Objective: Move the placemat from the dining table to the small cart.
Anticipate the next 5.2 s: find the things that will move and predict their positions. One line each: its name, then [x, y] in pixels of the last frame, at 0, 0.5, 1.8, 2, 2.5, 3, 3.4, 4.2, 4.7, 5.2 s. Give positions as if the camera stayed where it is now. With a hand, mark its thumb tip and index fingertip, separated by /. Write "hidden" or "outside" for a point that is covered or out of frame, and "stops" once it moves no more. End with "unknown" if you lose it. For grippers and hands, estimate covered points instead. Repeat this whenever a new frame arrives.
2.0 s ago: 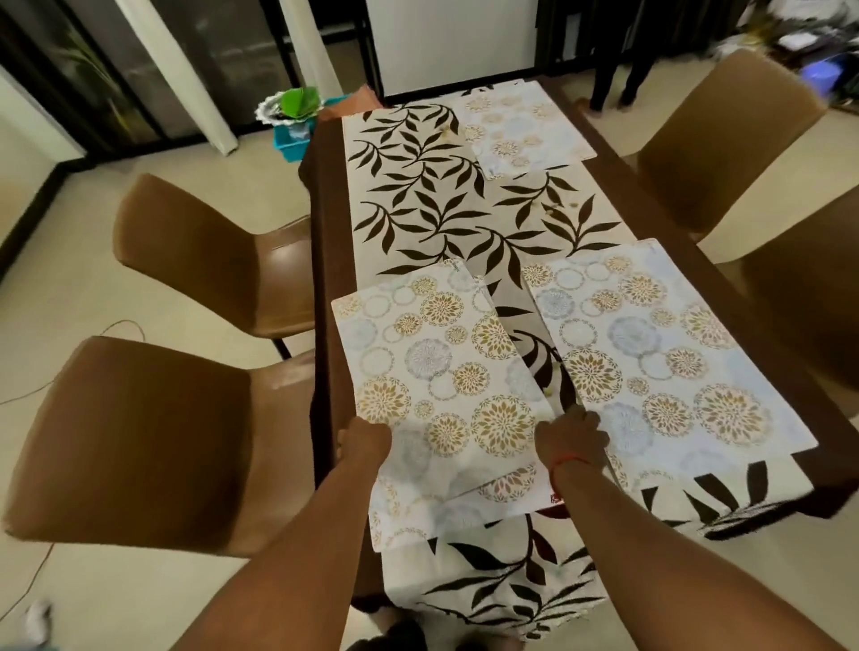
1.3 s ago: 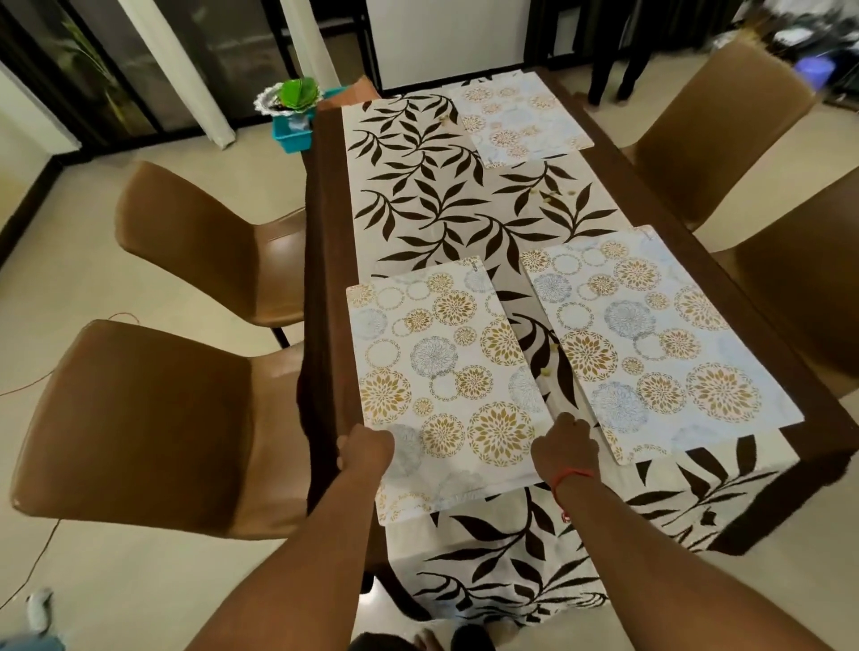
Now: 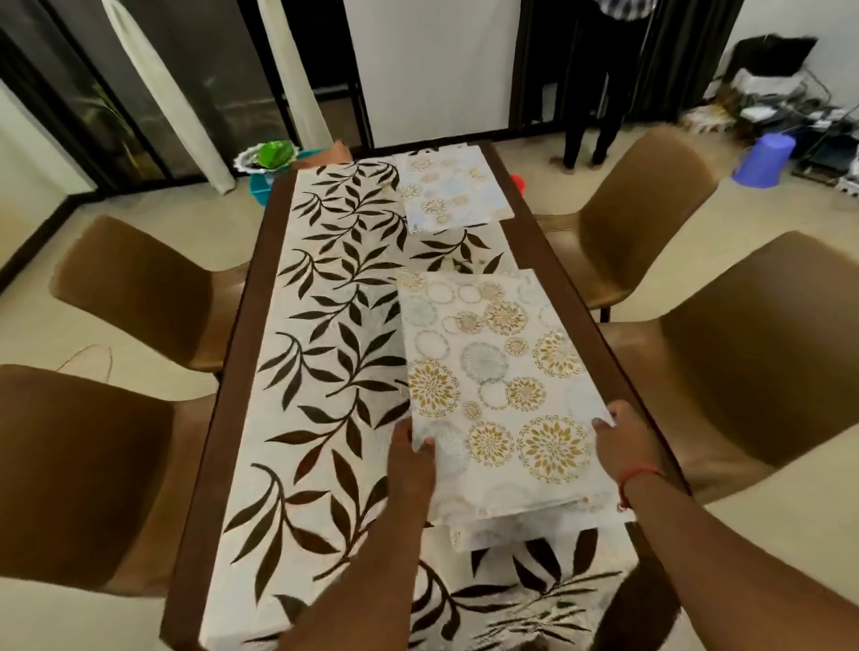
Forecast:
white placemat with gold circles: [494, 381] [519, 403] [678, 418] [843, 443] outside outside outside [851, 92] [707, 64] [593, 67]
left hand: [429, 439]/[418, 416] [464, 474]/[442, 456] [559, 442]/[558, 423] [679, 445]/[686, 438] outside outside outside [815, 126]/[802, 127] [698, 91]/[698, 86] [598, 95]/[596, 92]
right hand: [598, 421]/[602, 413] [626, 451]/[622, 445] [806, 553]/[799, 534] outside outside outside outside outside [746, 77]/[743, 76] [621, 68]/[615, 68]

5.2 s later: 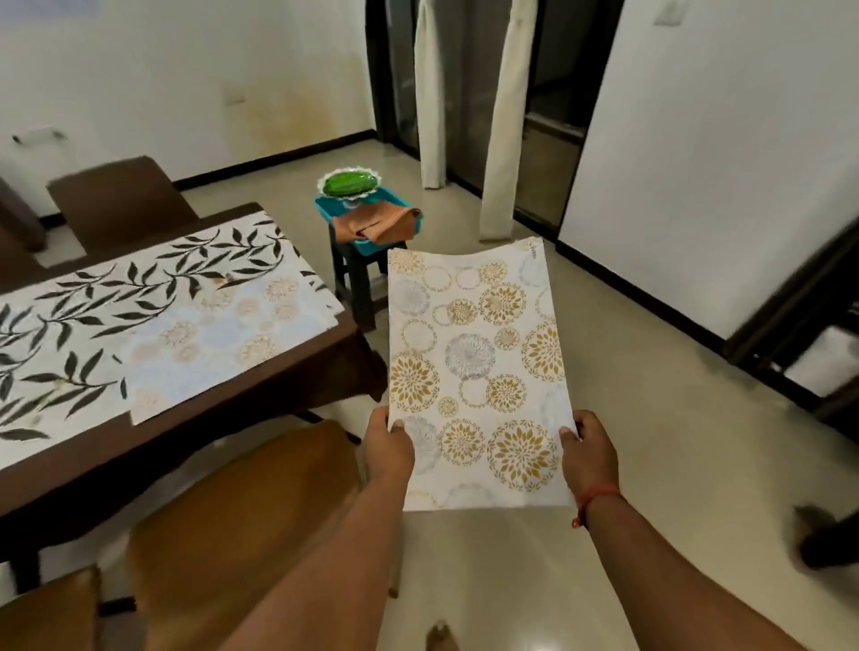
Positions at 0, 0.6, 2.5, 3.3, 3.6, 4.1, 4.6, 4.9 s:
white placemat with gold circles: [474, 372] [389, 267] [228, 310] [233, 314] [225, 309] [194, 260] [291, 220] [416, 200]
left hand: [395, 416]/[400, 407] [348, 316]/[350, 310] [268, 333]/[273, 349] [279, 343]/[282, 352] [261, 339]/[268, 362] [193, 307]/[186, 310] [254, 266]/[247, 260] [371, 232]/[370, 226]
right hand: [563, 427]/[557, 417] [458, 280]/[454, 279] [245, 267]/[243, 268] [250, 272]/[250, 275] [241, 262]/[233, 268] [246, 232]/[240, 234] [356, 221]/[354, 220] [473, 216]/[471, 213]

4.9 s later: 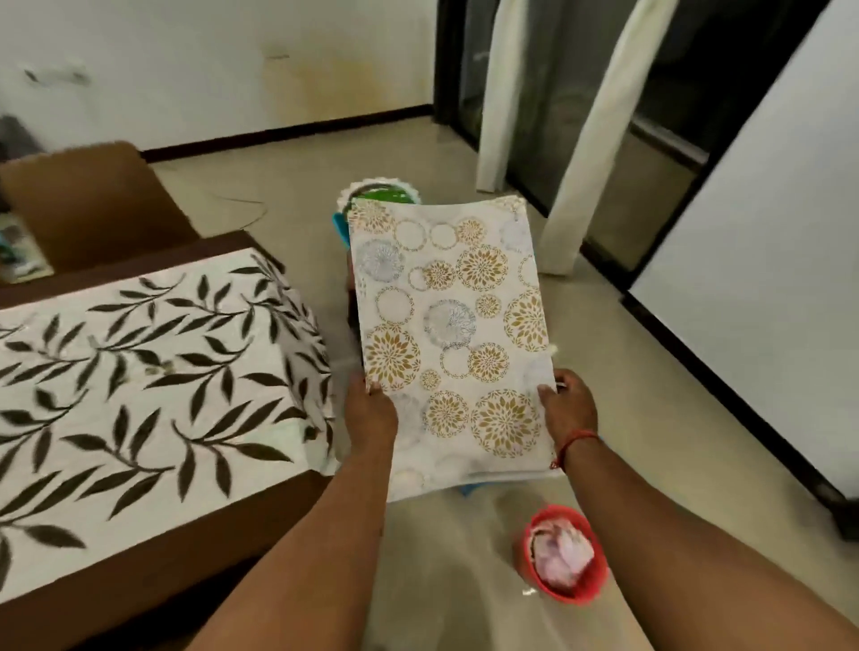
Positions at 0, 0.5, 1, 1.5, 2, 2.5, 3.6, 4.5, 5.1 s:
white placemat with gold circles: [452, 342] [673, 412] [798, 400] [748, 262] [612, 186] [484, 155] [377, 217] [377, 236] [374, 252]
left hand: [370, 388]/[372, 371] [613, 447]/[625, 437] [752, 424]/[756, 407] [710, 275]/[716, 262] [606, 192]/[599, 185] [491, 160]/[483, 155] [410, 190]/[407, 194] [413, 206]/[412, 216] [376, 134]/[357, 137]
right hand: [541, 388]/[539, 379] [800, 496]/[796, 488] outside [847, 295]/[845, 290] [686, 184]/[680, 183] [542, 133]/[539, 130] [398, 155]/[395, 157] [391, 172]/[385, 175] [370, 128]/[351, 124]

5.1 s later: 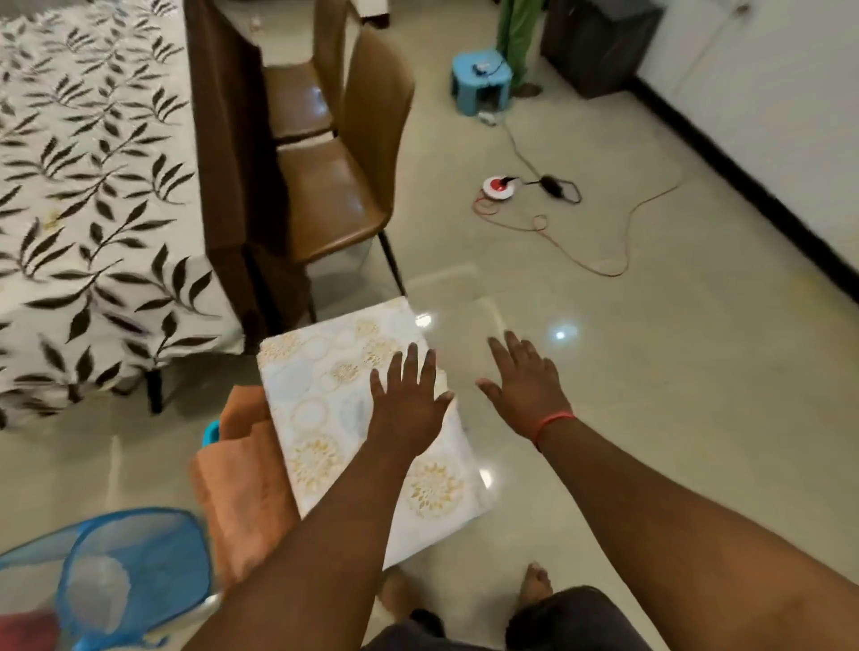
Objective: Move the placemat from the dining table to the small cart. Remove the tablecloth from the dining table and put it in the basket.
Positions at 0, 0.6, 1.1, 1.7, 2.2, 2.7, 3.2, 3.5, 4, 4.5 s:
left hand: [447, 389]/[427, 347] [722, 275]/[681, 231] [610, 178]/[574, 152] [440, 84]/[403, 75] [302, 87]/[263, 101] [215, 100]/[175, 116] [114, 152]/[75, 167] [77, 199]/[39, 211] [84, 211]/[50, 227] [63, 212]/[51, 223]
right hand: [481, 376]/[495, 335] [762, 255]/[772, 210] [632, 165]/[632, 134] [447, 75]/[436, 55] [307, 80]/[285, 68] [216, 92]/[194, 84] [132, 139]/[108, 129] [73, 179]/[49, 164] [80, 215]/[44, 219] [72, 197]/[72, 205]

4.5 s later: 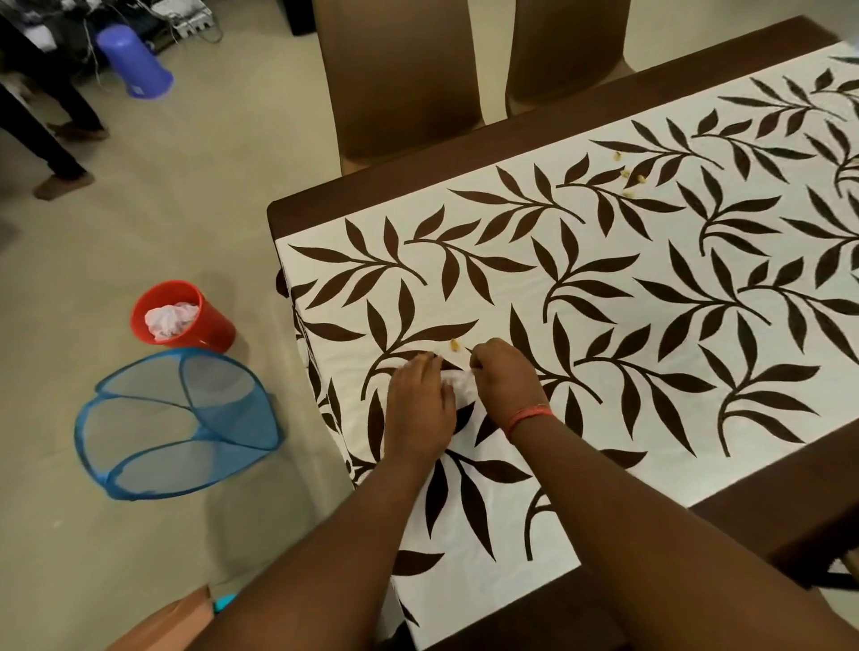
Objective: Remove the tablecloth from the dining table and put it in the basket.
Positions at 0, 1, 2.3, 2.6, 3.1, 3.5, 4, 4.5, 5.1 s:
left hand: [448, 378]/[439, 354] [434, 368]/[464, 375] outside outside outside outside outside outside outside
right hand: [485, 365]/[476, 363] [457, 388]/[446, 374] outside outside outside outside outside outside outside

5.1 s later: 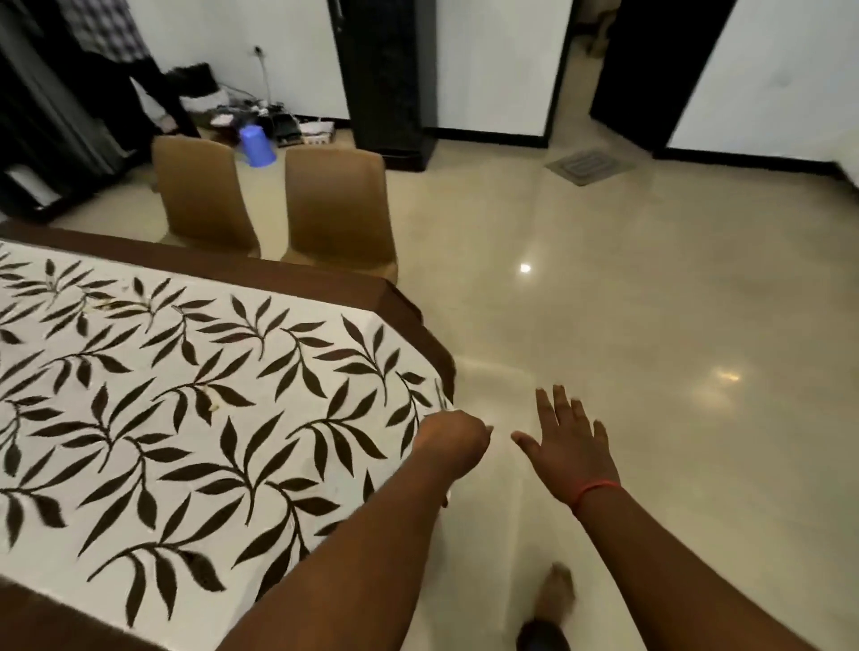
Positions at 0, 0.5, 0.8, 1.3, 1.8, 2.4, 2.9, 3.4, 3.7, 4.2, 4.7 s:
left hand: [488, 424]/[467, 434] [345, 329]/[341, 345] [257, 371]/[261, 385] [200, 453]/[223, 475] [205, 417]/[236, 426] [195, 365]/[211, 351] [283, 274]/[297, 279] [428, 185]/[425, 203] [459, 158]/[455, 175] [424, 120]/[422, 133] [365, 103]/[364, 116]
right hand: [517, 429]/[542, 389] [364, 313]/[360, 286] [271, 344]/[260, 325] [216, 403]/[190, 406] [223, 384]/[211, 398] [204, 343]/[200, 358] [302, 263]/[294, 269] [435, 188]/[431, 175] [473, 160]/[471, 152] [431, 119]/[432, 115] [374, 101]/[370, 98]

